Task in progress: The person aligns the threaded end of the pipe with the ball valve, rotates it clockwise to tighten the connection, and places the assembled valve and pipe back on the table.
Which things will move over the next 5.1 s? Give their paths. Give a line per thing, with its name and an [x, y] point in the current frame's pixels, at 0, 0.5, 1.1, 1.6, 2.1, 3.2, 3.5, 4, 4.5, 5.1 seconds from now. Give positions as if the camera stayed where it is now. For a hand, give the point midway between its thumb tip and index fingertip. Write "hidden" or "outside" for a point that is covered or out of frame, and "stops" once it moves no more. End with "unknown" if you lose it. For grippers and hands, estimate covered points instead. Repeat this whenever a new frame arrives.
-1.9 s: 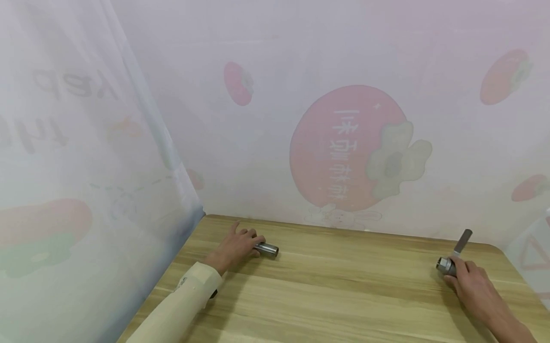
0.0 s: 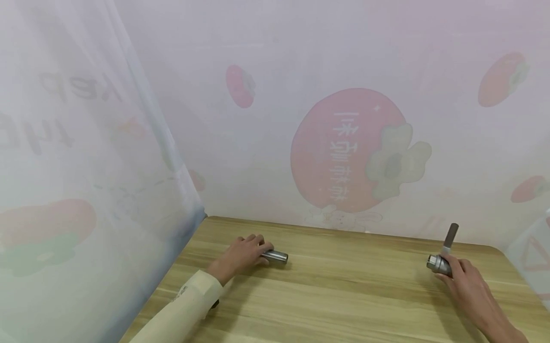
steel ball valve with lever handle: [442, 264] [440, 264] [437, 265] [438, 263] [438, 261] [439, 258] [438, 258] [437, 258] [433, 258] [429, 259]
right hand: [423, 259] [423, 264] [422, 264] [421, 262] [419, 260] [421, 255] [419, 255] [417, 254] [416, 255] [412, 256]

